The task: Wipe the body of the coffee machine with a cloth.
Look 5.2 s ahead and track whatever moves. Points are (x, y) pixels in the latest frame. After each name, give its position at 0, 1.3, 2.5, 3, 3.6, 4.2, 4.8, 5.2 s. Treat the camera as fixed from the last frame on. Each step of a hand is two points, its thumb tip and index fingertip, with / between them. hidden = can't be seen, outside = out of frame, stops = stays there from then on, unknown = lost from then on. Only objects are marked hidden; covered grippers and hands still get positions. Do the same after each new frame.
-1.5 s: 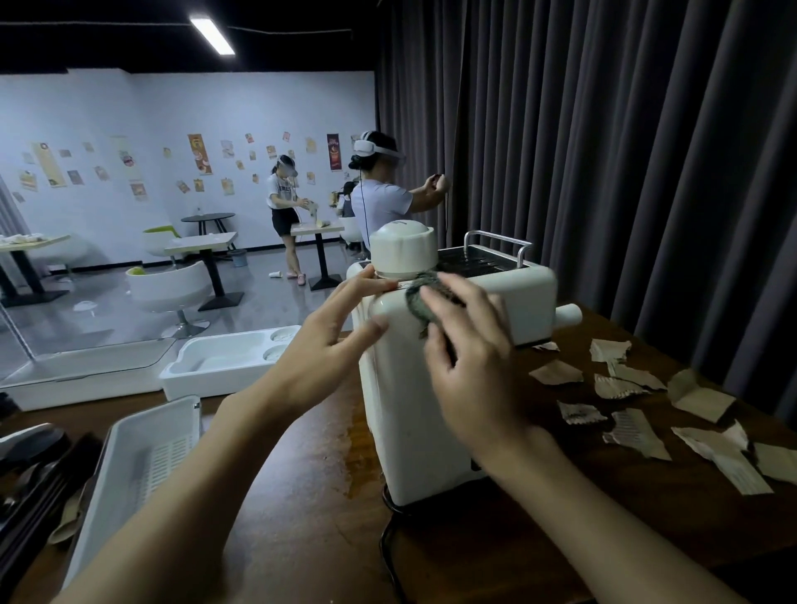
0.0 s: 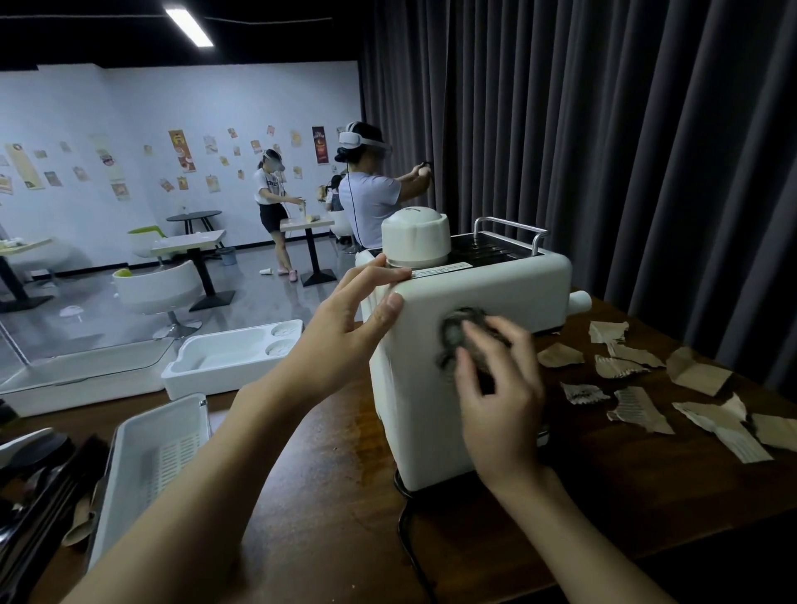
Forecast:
dark green cloth: (463, 336) (449, 389) (418, 475) (514, 437) (518, 443) (451, 473) (487, 457) (495, 448)
left hand: (403, 293)/(417, 277) (415, 311)/(417, 275) (423, 340)/(405, 272) stops
right hand: (469, 352)/(475, 323) (442, 404)/(448, 379) (408, 481)/(422, 459) (515, 438)/(532, 414) (496, 450)/(528, 426) (453, 499)/(449, 461) (474, 475)/(488, 451) (484, 455)/(500, 439)

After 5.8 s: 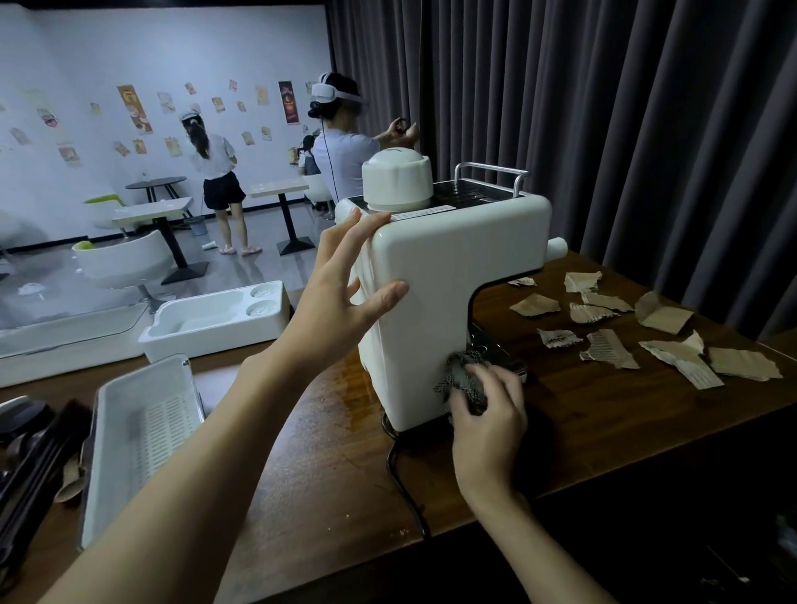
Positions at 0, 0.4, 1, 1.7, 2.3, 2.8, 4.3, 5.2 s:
dark green cloth: (464, 379) (465, 353) (427, 330) (474, 266) (541, 220) (538, 231) (475, 188) (468, 190)
left hand: (407, 281)/(390, 218) (407, 280)/(390, 220) (401, 280)/(389, 219) (373, 242)/(393, 216) (407, 268)/(395, 220) (408, 270)/(395, 221) (427, 176)/(403, 147) (431, 182)/(372, 134)
right hand: (457, 391)/(470, 365) (458, 373)/(473, 341) (413, 345)/(426, 317) (470, 274)/(478, 252) (543, 226)/(552, 204) (536, 237)/(543, 209) (463, 189)/(449, 178) (448, 191)/(446, 172)

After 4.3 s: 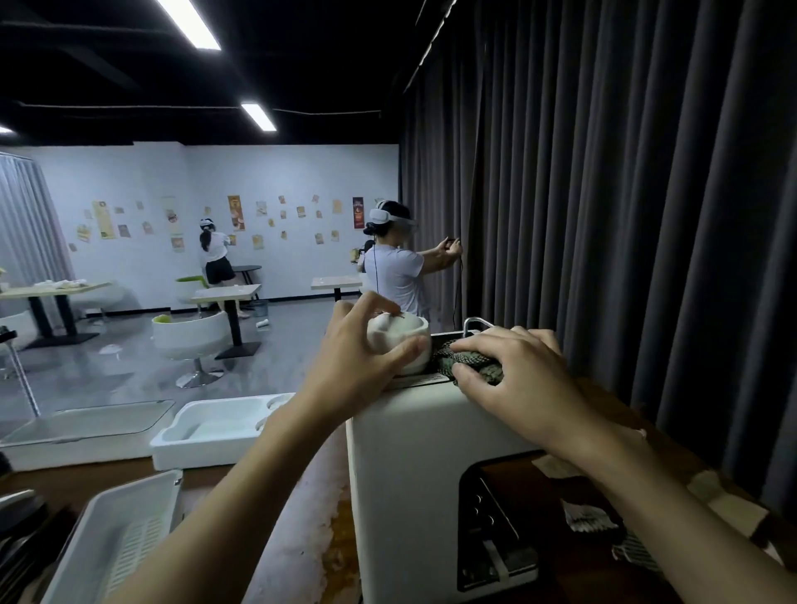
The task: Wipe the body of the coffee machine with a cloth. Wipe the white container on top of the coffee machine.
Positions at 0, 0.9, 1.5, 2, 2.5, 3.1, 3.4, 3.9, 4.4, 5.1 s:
dark green cloth: (470, 361) (463, 362) (464, 363) (465, 363) (463, 362) (486, 341) (601, 322) (739, 514) outside outside
white round container cap: (398, 340) (396, 339) (397, 338) (396, 338) (396, 337) (408, 312) (509, 374) (702, 540) (776, 580) (736, 543)
left hand: (423, 343)/(403, 313) (422, 355)/(377, 299) (422, 359)/(375, 292) (420, 356)/(374, 289) (418, 355)/(371, 289) (427, 339)/(402, 288) (545, 432)/(495, 332) (776, 601)/(708, 480) outside/(755, 516) outside/(696, 499)
right hand: (454, 364)/(446, 346) (440, 362)/(443, 339) (443, 363)/(445, 337) (442, 361)/(445, 337) (439, 363)/(444, 340) (473, 345)/(470, 311) (577, 328)/(590, 293) (717, 518)/(692, 472) outside/(759, 493) outside

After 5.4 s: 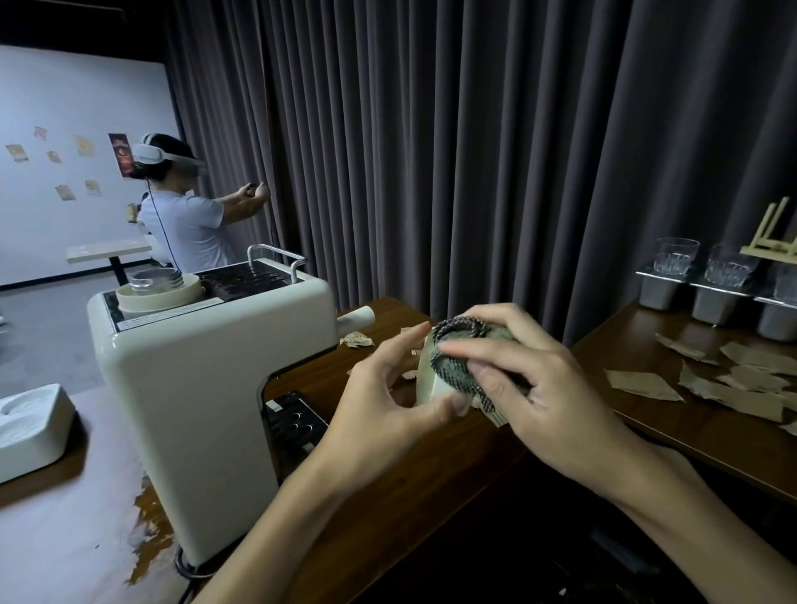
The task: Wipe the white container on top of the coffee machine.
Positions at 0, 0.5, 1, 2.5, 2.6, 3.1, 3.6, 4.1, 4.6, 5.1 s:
dark green cloth: (471, 356) (469, 362) (456, 364) (445, 359) (442, 363) (435, 362) (444, 361) (474, 355) (490, 355) (498, 348)
white round container cap: (445, 371) (422, 382) (400, 374) (393, 348) (390, 347) (384, 352) (397, 348) (429, 345) (444, 343) (450, 336)
left hand: (467, 402)/(435, 318) (424, 402)/(399, 347) (423, 390)/(404, 341) (398, 375)/(393, 320) (393, 371)/(390, 309) (388, 371)/(375, 330) (404, 366)/(394, 320) (423, 353)/(405, 329) (456, 359)/(435, 318) (441, 344)/(438, 305)
right hand: (472, 360)/(437, 341) (452, 361)/(430, 323) (437, 357)/(425, 312) (434, 335)/(420, 291) (432, 336)/(420, 295) (420, 342)/(412, 295) (432, 340)/(427, 296) (469, 330)/(455, 292) (482, 337)/(470, 292) (490, 335)/(480, 286)

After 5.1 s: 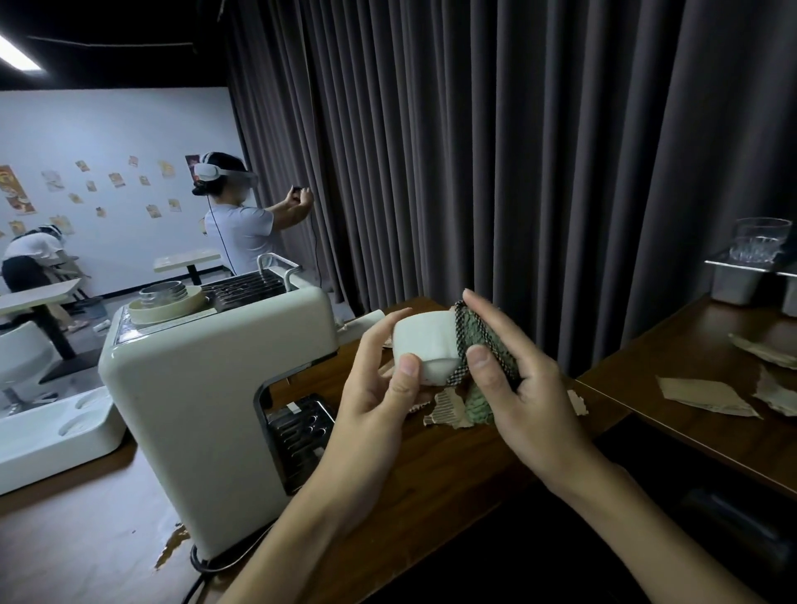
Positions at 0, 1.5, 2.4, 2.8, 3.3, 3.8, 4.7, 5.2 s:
dark green cloth: (482, 360) (438, 355) (436, 362) (432, 358) (435, 348) stops
white round container cap: (431, 346) (391, 343) (389, 347) (387, 356) (387, 340) (383, 349) (398, 371) (401, 379)
left hand: (419, 356)/(420, 312) (385, 338)/(393, 312) (375, 334)/(376, 324) (403, 354)/(393, 329) (375, 348)/(370, 334) (385, 349)/(358, 341) (398, 366)/(400, 315) (389, 370)/(402, 335)
right hand: (470, 346)/(465, 291) (430, 341)/(424, 290) (433, 339)/(422, 290) (422, 349)/(412, 298) (431, 322)/(420, 281) (422, 326)/(408, 289) (430, 324)/(415, 297) (426, 343)/(410, 323)

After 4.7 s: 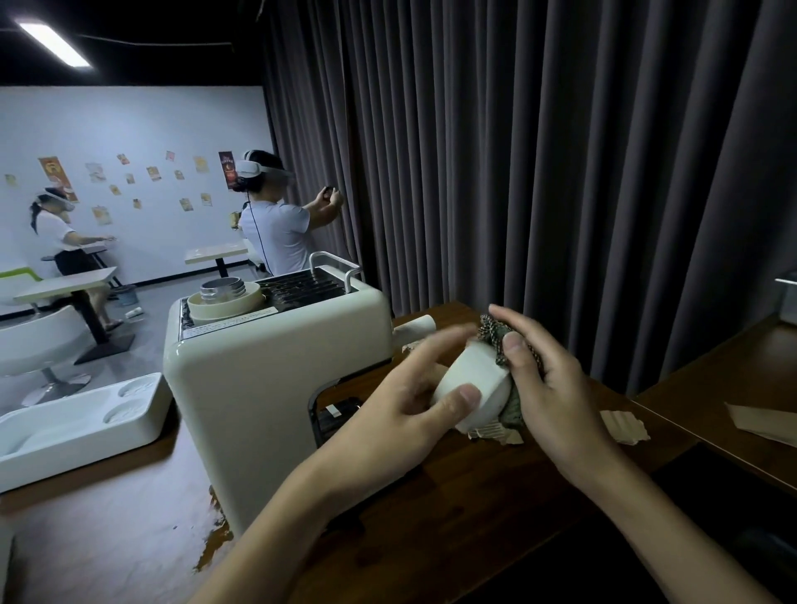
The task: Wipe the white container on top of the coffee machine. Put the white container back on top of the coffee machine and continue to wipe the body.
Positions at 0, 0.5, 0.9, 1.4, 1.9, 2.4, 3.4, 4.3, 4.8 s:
dark green cloth: (506, 364) (506, 361) (514, 372) (529, 380) (507, 372) (508, 353) (462, 347) (295, 292) (300, 303)
white round container cap: (474, 386) (471, 394) (468, 379) (464, 370) (453, 363) (469, 369) (408, 341) (174, 244) (202, 272)
left hand: (476, 381)/(476, 325) (459, 384)/(471, 346) (476, 389)/(464, 335) (479, 388)/(445, 337) (482, 383)/(446, 335) (489, 386)/(456, 337) (435, 356)/(396, 316) (214, 248)/(157, 243) (231, 274)/(197, 269)
right hand: (507, 336)/(486, 306) (500, 357)/(479, 333) (508, 371)/(494, 347) (514, 369)/(500, 343) (496, 367)/(481, 338) (499, 333)/(478, 314) (450, 337)/(438, 312) (283, 292)/(280, 284) (275, 301)/(283, 286)

